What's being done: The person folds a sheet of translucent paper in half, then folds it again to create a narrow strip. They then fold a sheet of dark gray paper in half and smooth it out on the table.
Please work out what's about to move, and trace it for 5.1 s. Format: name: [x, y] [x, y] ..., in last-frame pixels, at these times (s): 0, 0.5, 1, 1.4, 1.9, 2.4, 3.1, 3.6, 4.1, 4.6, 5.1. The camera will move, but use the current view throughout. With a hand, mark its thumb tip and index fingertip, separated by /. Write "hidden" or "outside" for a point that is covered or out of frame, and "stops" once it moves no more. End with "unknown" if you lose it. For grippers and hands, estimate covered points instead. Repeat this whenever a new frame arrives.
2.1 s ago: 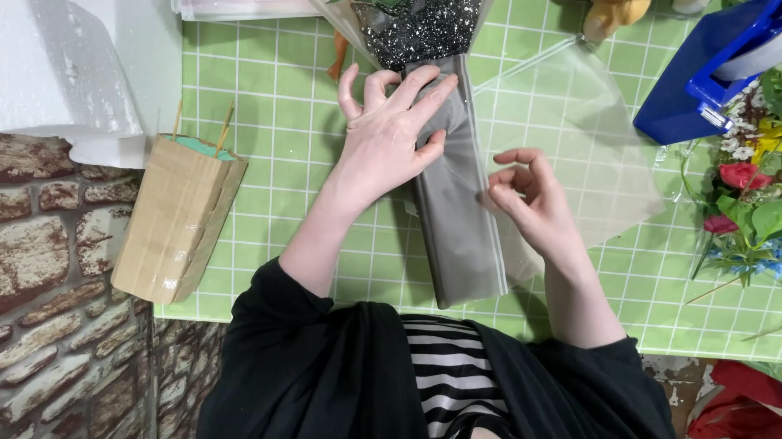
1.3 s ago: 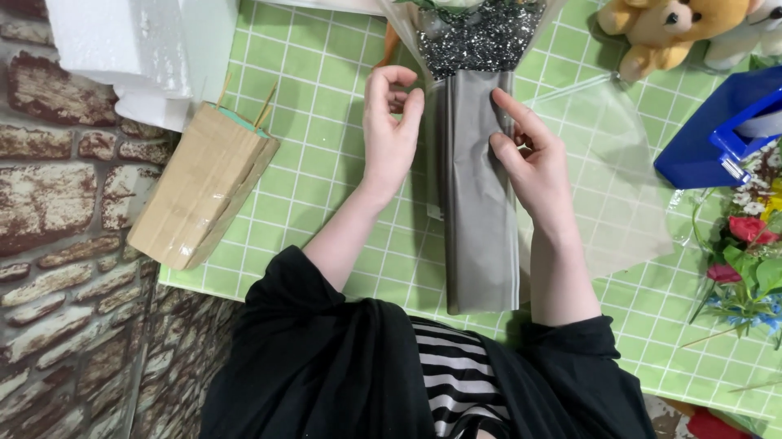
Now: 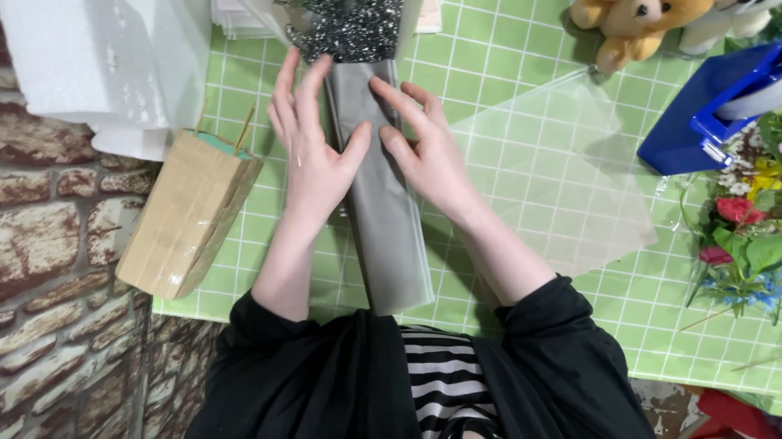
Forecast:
translucent pale pink paper sheet: [552, 174] [552, 174] [566, 167] [708, 138] [582, 142] [570, 129] [560, 128] [575, 126] [586, 121] [682, 185] [580, 174]
dark gray paper sheet: [379, 189] [385, 182] [403, 191] [496, 224] stops
left hand: [365, 128]/[326, 64] [373, 129]/[369, 95] [394, 135]/[349, 68] [486, 161]/[483, 69] [485, 237]/[500, 179] [455, 197]/[456, 196] [439, 165]/[437, 165] [474, 183]/[472, 177] [477, 172]/[481, 165] [547, 128]/[547, 139] [504, 92]/[505, 102]
right hand: [389, 129]/[376, 82] [549, 114]/[536, 76] [589, 97]/[603, 103] [642, 186]/[634, 195] [546, 210]/[542, 212] [583, 217]/[582, 200] [568, 187]/[597, 198] [556, 200]/[568, 181] [577, 180]/[580, 178] [673, 202]/[684, 193] [621, 175]/[628, 177]

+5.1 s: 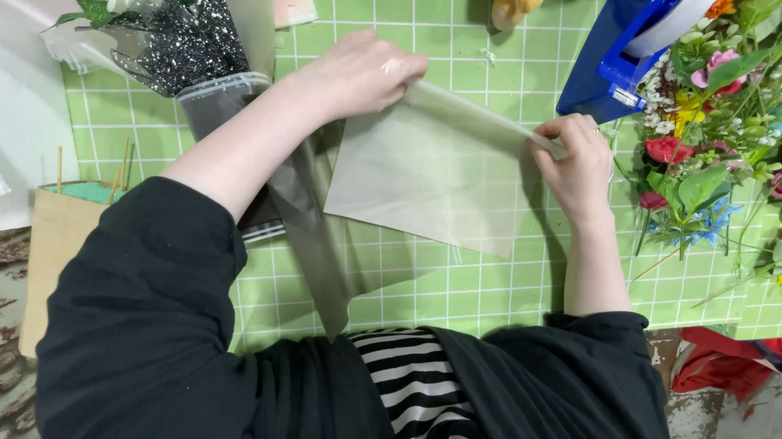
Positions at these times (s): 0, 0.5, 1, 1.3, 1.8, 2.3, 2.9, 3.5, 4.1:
translucent pale pink paper sheet: [434, 168] [439, 186] [440, 188] [444, 178] [474, 109] [462, 109] [468, 105] [488, 140] [459, 152]
left hand: [395, 72]/[399, 84] [395, 168]/[392, 144] [382, 129]/[385, 117] [378, 104]/[383, 120] [394, 127]/[388, 128] [380, 104]/[378, 93] [416, 138]/[402, 112] [437, 147]/[450, 98] [408, 107]/[416, 111]
right hand: [539, 137]/[544, 139] [510, 178]/[516, 173] [513, 156]/[523, 150] [524, 147]/[529, 148] [527, 178]/[517, 183] [526, 143]/[526, 131] [503, 140]/[498, 140] [547, 157]/[540, 133] [513, 152]/[508, 143]

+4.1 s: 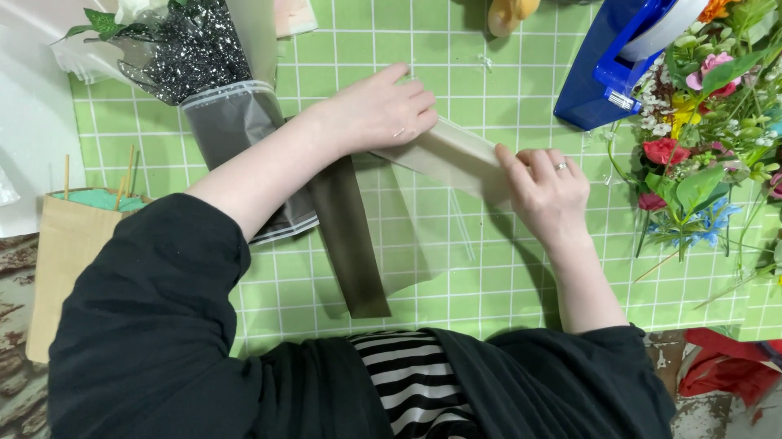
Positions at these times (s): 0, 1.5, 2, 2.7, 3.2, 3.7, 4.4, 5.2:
translucent pale pink paper sheet: [455, 156] [421, 107] [421, 125] [407, 120] [413, 128] [420, 132] [413, 149] [398, 139]
left hand: [404, 113]/[412, 116] [399, 93]/[405, 81] [410, 87]/[434, 73] [386, 49]/[432, 44] [401, 61]/[434, 61] [408, 75]/[454, 69] [392, 68]/[417, 69] [392, 101]/[432, 104]
right hand: [508, 156]/[502, 147] [467, 194]/[453, 165] [418, 218]/[435, 166] [431, 186]/[420, 182] [447, 175]/[459, 168] [452, 173]/[444, 162] [439, 186]/[447, 204] [420, 191]/[417, 202]

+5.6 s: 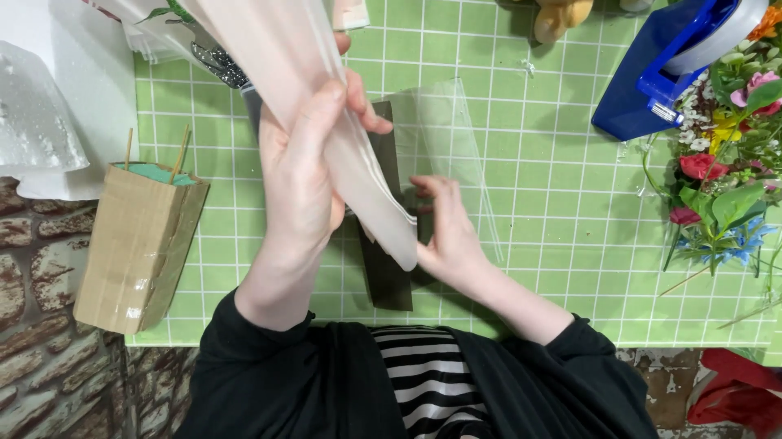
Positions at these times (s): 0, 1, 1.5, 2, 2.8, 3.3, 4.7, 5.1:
translucent pale pink paper sheet: [320, 110] [433, 126] [427, 93] [393, 106] [255, 141] [376, 185] [430, 188] [417, 183]
dark gray paper sheet: [422, 189] [477, 163] [477, 163] [477, 163] [445, 158] [493, 122] [472, 139] [460, 141]
left hand: [337, 85]/[340, 36] [438, 115]/[470, 97] [415, 103]/[410, 82] [423, 117]/[429, 84] [303, 156]/[327, 129] [389, 185]/[406, 170] [438, 167]/[437, 156] [441, 175]/[429, 164]
right hand: [390, 235]/[413, 181] [459, 204]/[446, 173] [476, 182]/[472, 160] [459, 195]/[435, 179] [368, 266]/[405, 195] [470, 199]/[489, 155] [449, 202]/[457, 179] [459, 195]/[452, 176]

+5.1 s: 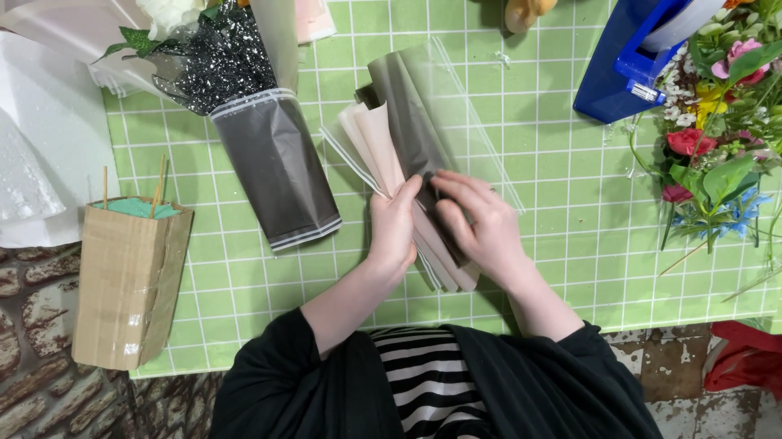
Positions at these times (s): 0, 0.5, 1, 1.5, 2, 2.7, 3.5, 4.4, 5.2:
translucent pale pink paper sheet: [401, 189] [406, 192] [417, 186] [433, 173] [436, 174] [428, 171] [405, 155] [421, 167] [423, 164]
dark gray paper sheet: [437, 144] [457, 168] [469, 168] [476, 151] [490, 123] [495, 112] [490, 100] [516, 91] [529, 92]
left hand: [423, 179]/[412, 168] [445, 193]/[432, 169] [462, 193]/[445, 159] [462, 169]/[439, 145] [453, 156]/[439, 141] [442, 150]/[434, 137] [424, 139]/[429, 117] [440, 146]/[456, 131] [439, 141]/[453, 122]
right hand: [440, 200]/[432, 181] [509, 153]/[493, 142] [474, 187]/[479, 172] [469, 200]/[482, 146] [540, 156]/[535, 122] [560, 129]/[559, 103] [537, 127]/[536, 99] [539, 125]/[599, 88] [496, 146]/[504, 126]

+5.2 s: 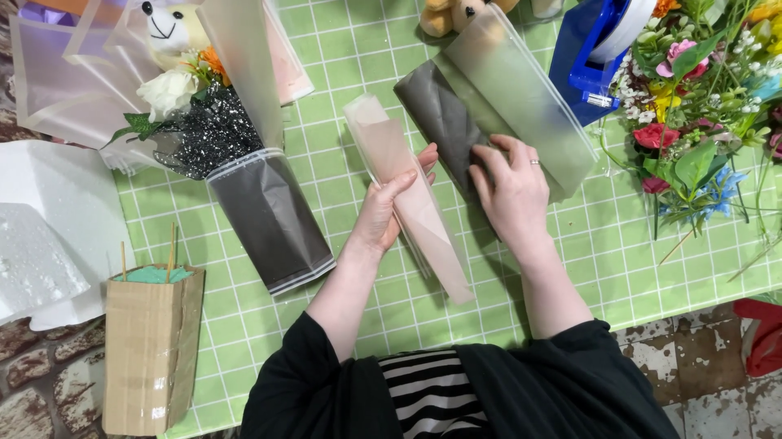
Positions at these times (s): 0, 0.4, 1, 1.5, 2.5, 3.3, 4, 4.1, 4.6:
translucent pale pink paper sheet: [409, 195] [405, 190] [404, 191] [398, 184] [398, 186] [405, 188] [415, 188] [415, 185] [425, 173]
dark gray paper sheet: [495, 116] [500, 116] [481, 162] [483, 156] [458, 164] [456, 166] [462, 159] [495, 132] [462, 159]
left hand: [420, 172]/[431, 153] [412, 170]/[421, 147] [406, 166]/[405, 151] [401, 164]/[406, 144] [401, 165]/[409, 144] [415, 169]/[424, 148] [425, 170]/[429, 152] [427, 170]/[428, 149] [444, 158]/[450, 134]
right hand: [475, 168]/[478, 149] [459, 177]/[473, 155] [545, 151]/[537, 142] [558, 142]/[555, 132] [480, 196]/[488, 135] [460, 191]/[484, 153] [463, 181]/[474, 164] [494, 162]/[504, 148] [468, 185]/[459, 163]

